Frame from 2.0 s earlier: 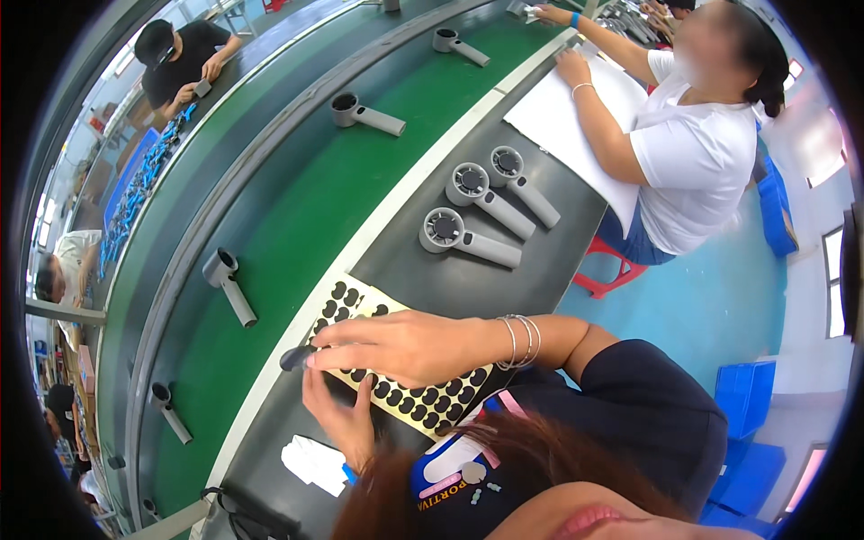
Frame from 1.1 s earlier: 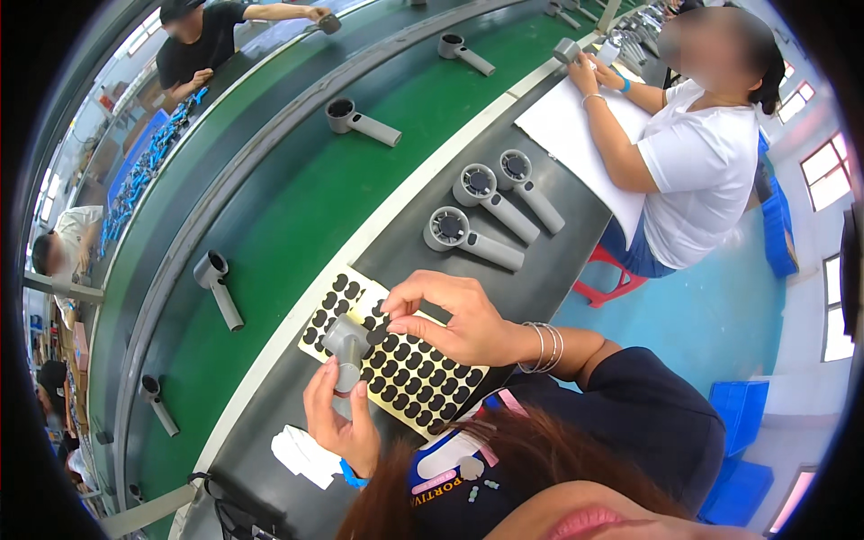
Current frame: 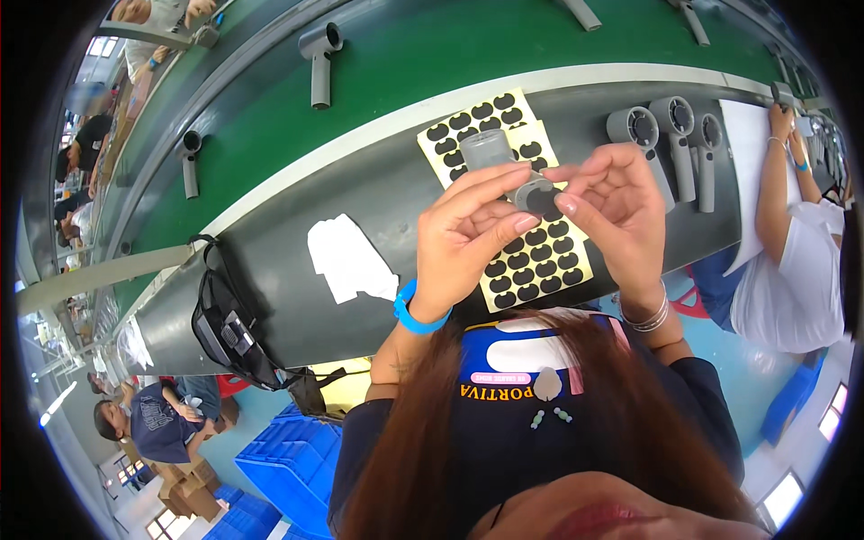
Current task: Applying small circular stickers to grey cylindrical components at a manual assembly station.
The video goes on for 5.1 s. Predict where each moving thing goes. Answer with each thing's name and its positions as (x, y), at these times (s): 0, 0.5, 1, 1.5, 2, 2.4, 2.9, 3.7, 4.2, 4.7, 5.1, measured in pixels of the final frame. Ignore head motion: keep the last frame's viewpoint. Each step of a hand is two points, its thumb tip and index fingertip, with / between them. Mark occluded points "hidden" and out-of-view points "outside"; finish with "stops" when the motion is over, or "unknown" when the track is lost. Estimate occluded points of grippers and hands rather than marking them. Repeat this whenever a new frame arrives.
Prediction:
grey handheld fan housing: (502, 166) (503, 158) (503, 156) (501, 157) (507, 156) (509, 156) (509, 159) (474, 158) (472, 65) (414, 50) (414, 50)
grey handheld fan housing: (581, 12) (581, 12) (581, 12) (581, 12) (581, 12) (581, 12) (581, 12) (581, 12) (581, 12) (581, 12) (418, 45)
small black round sticker: (543, 201) (539, 198) (538, 199) (536, 201) (537, 202) (538, 204) (542, 209) (502, 182) (515, 105) hidden hidden
left hand: (526, 222)/(523, 171) (523, 217)/(529, 171) (521, 214)/(527, 171) (519, 214)/(527, 172) (520, 214)/(529, 177) (522, 216)/(532, 178) (528, 213)/(532, 187) (483, 186)/(485, 161) (450, 148)/(443, 153) (454, 163)/(448, 166) (436, 168)/(429, 173)
right hand: (562, 201)/(583, 167) (561, 200)/(582, 165) (560, 201)/(580, 168) (558, 200)/(579, 169) (558, 204)/(579, 167) (557, 206)/(579, 168) (557, 206)/(574, 171) (525, 201)/(505, 143) (551, 89)/(504, 76) (457, 30)/(479, 13) (461, 44)/(449, 71)

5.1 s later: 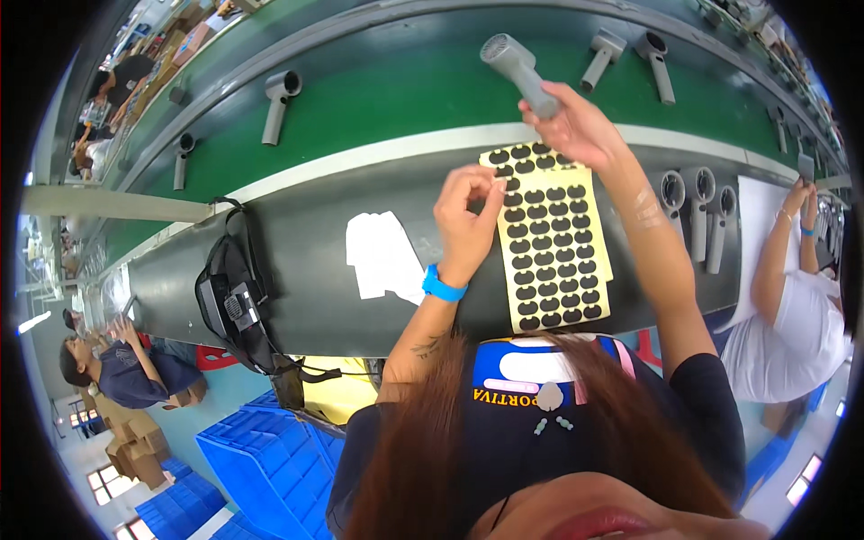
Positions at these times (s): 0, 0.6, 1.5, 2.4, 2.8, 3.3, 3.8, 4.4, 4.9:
grey handheld fan housing: (520, 73) (385, 364) (391, 483) (487, 225) (508, 209) (567, 189) (558, 204) stops
small black round sticker: (506, 185) (506, 185) (506, 185) (516, 199) (541, 188) (600, 217) (582, 234) stops
left hand: (499, 186)/(492, 189) (431, 402)/(479, 396) (393, 496)/(456, 487) (490, 203)/(492, 192) (456, 174)/(479, 177) (555, 237)/(557, 197) (544, 256)/(556, 218) (555, 269)/(563, 221) (554, 265)/(564, 222)
right hand: (544, 83)/(526, 104) (557, 199)/(558, 189) (519, 195)/(524, 178) (521, 198)/(523, 187) (546, 195)/(549, 187) (605, 228)/(612, 201) (586, 240)/(603, 210) (585, 247)/(602, 204) (584, 249)/(602, 204)

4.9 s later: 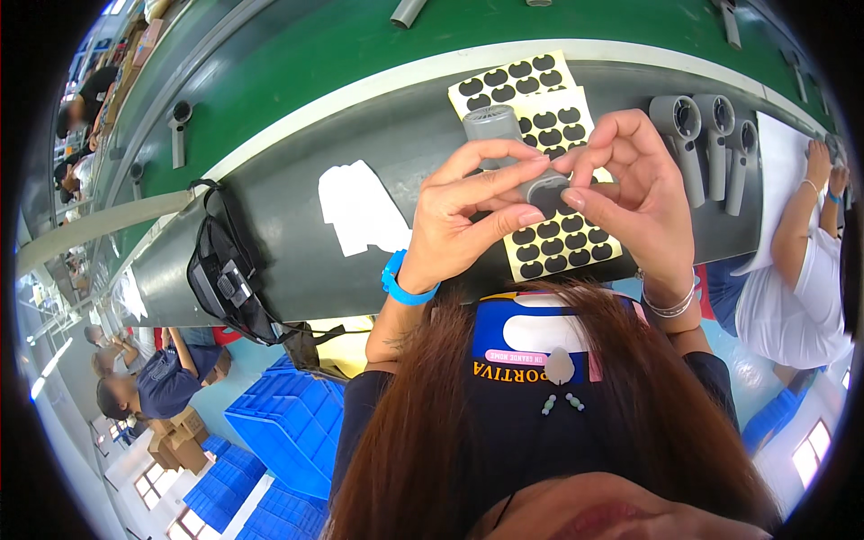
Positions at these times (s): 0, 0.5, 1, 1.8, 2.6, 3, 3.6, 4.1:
grey handheld fan housing: (510, 151) (514, 148) (518, 144) (526, 135) (455, 141) (446, 106) outside outside
grey handheld fan housing: (539, 3) (539, 3) (539, 3) (539, 3) (539, 3) (539, 3) outside (418, 2)
small black round sticker: (547, 196) (546, 196) (546, 199) (551, 197) (462, 164) hidden hidden hidden
right hand: (569, 197)/(590, 140) (567, 195)/(587, 142) (567, 194)/(589, 145) (573, 191)/(592, 147) (490, 167)/(463, 131) (507, 166)/(472, 137) outside (585, 129)/(588, 112)

